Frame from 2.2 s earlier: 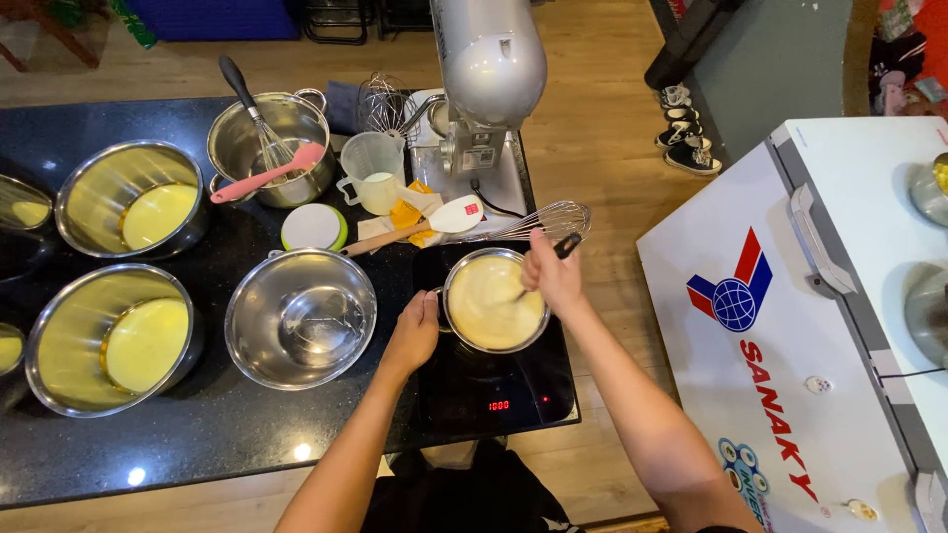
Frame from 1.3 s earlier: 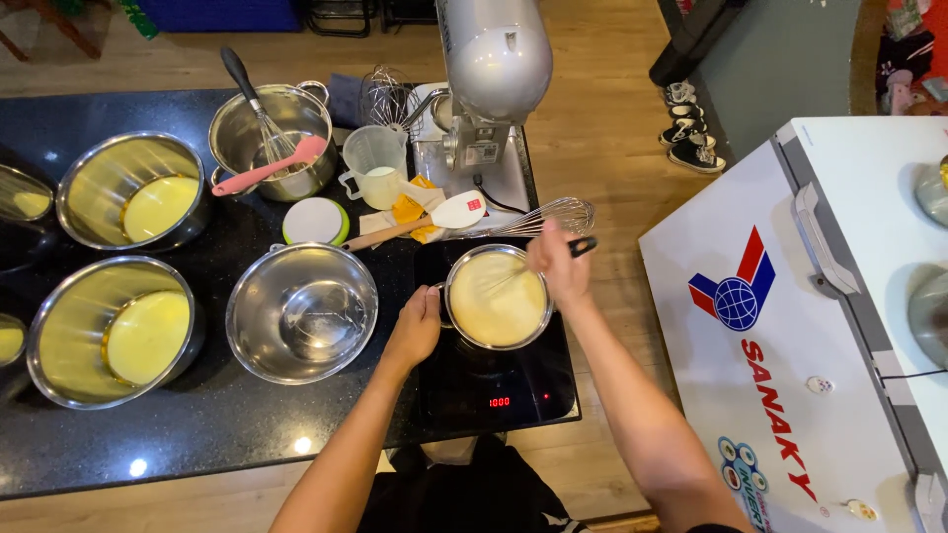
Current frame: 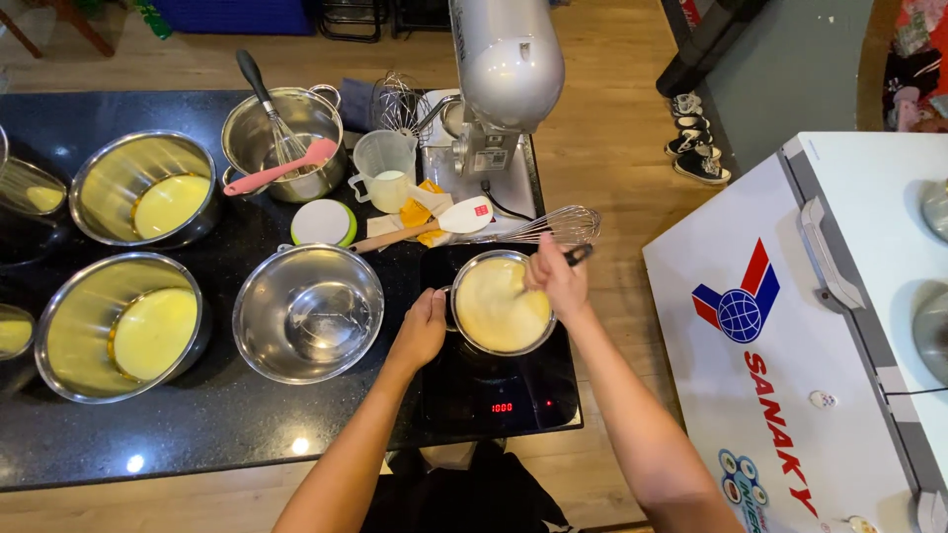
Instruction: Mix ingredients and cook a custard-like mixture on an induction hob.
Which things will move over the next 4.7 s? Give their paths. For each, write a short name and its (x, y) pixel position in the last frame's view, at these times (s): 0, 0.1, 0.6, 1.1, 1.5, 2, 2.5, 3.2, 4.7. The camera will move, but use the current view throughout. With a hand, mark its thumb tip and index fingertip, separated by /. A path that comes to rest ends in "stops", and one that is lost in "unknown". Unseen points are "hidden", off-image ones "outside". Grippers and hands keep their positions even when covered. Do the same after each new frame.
black-handled wire whisk: (544, 275) (564, 268) (562, 271) (572, 264) (548, 276) (547, 274) (544, 277) (545, 273) (552, 272)

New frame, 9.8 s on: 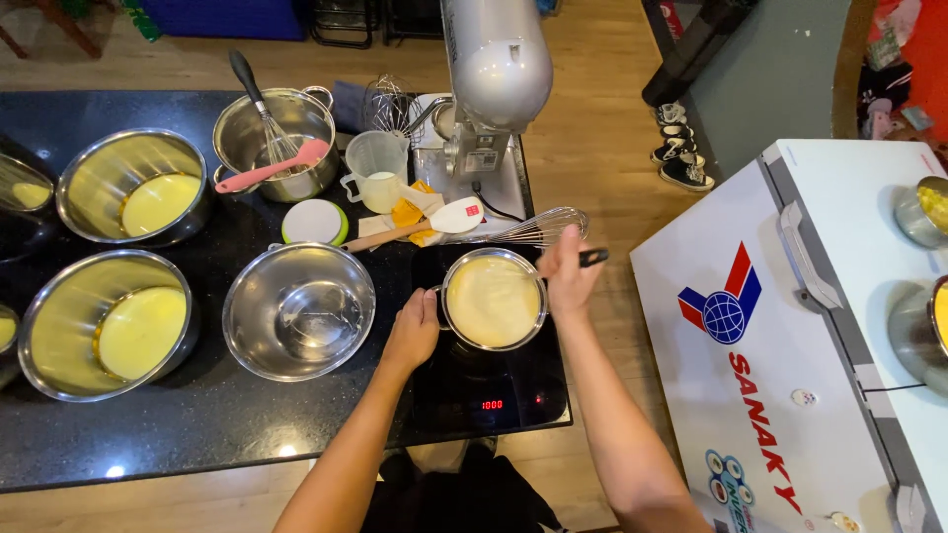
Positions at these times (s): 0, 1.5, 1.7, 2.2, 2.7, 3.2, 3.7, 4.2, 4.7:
black-handled wire whisk: (554, 268) (564, 284) (534, 298) (537, 295) (539, 301) (545, 299) (555, 295) (560, 282) (564, 273)
left hand: (432, 292)/(432, 304) (431, 294)/(430, 308) (431, 294)/(431, 307) (432, 295)/(431, 305) (431, 295)/(434, 312) (424, 293)/(423, 305) (427, 301)/(433, 308) (452, 332)/(452, 341) (512, 382)/(495, 407)
right hand: (562, 232)/(559, 267) (547, 257)/(551, 282) (526, 280)/(538, 294) (538, 280)/(551, 292) (541, 277)/(553, 288) (542, 279)/(554, 290) (545, 281)/(556, 296) (544, 277)/(559, 290) (547, 271)/(558, 283)

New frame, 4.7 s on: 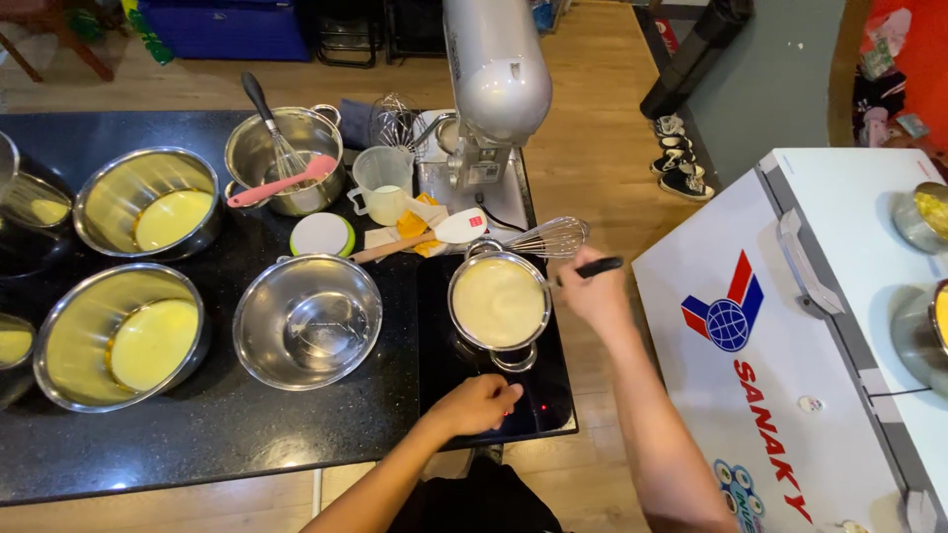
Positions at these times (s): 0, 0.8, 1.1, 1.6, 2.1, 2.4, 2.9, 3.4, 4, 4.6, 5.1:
black-handled wire whisk: (566, 278) (545, 281) (541, 289) (542, 293) (536, 291) (542, 292) (542, 295) (538, 298) (545, 281) (542, 299) (547, 301)
left hand: (517, 387)/(502, 412) (443, 250)/(446, 257) (482, 243)/(481, 249) (437, 273)/(445, 284) (431, 285)/(436, 298) (428, 293)/(431, 303) (421, 305)/(427, 323) (422, 305)/(432, 327) (422, 305)/(431, 330) stops
right hand: (549, 277)/(561, 288) (546, 274)/(558, 285) (540, 271)/(556, 283) (543, 278)/(559, 289) (536, 275)/(551, 284) (536, 276)/(551, 283) (533, 275)/(546, 284) (530, 277)/(543, 286) (534, 272)/(548, 284) (538, 278)/(552, 288) (542, 279)/(556, 289)

